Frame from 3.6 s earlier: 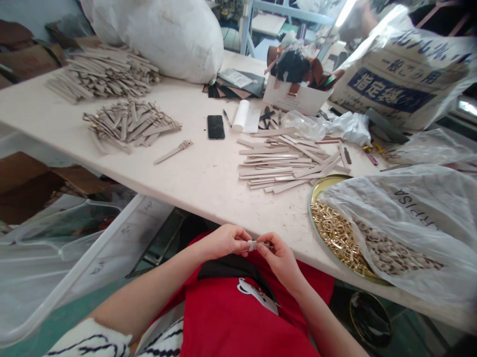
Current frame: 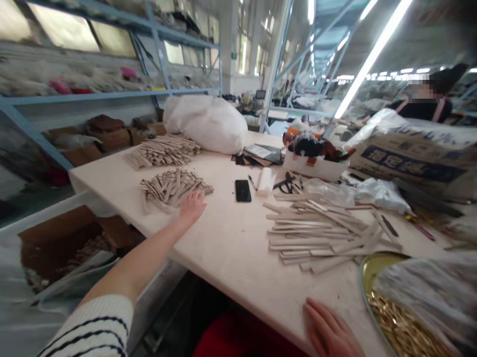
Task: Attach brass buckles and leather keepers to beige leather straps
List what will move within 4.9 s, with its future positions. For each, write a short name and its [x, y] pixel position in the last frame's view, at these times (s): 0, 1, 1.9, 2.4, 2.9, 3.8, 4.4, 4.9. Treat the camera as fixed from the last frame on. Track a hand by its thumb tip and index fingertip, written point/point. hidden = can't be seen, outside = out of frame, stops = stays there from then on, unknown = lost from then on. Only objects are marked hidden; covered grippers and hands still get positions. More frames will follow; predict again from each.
left hand: [204, 203]/[204, 193] [213, 224]/[212, 215] [219, 240]/[225, 231] [216, 236]/[225, 230] [208, 248]/[218, 235] [215, 275]/[226, 254] [211, 271]/[216, 245] outside

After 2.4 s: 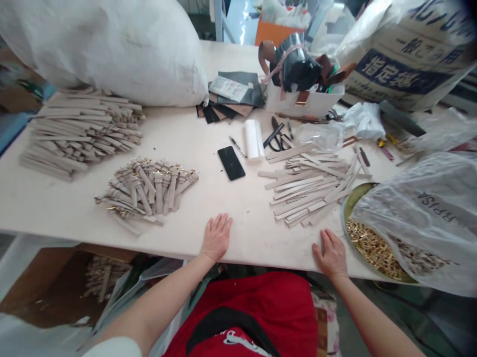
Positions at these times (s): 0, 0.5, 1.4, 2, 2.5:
metal stool with brown checkered cushion: [324, 323] [324, 323] [324, 323] [324, 323] outside
left hand: [227, 232]/[232, 220] [225, 246]/[228, 229] [241, 264]/[242, 242] [235, 260]/[230, 240] [335, 276]/[349, 272]
right hand: [314, 244]/[322, 231] [314, 245]/[322, 231] [314, 244]/[322, 231] [320, 243]/[324, 230] [343, 356]/[343, 341]

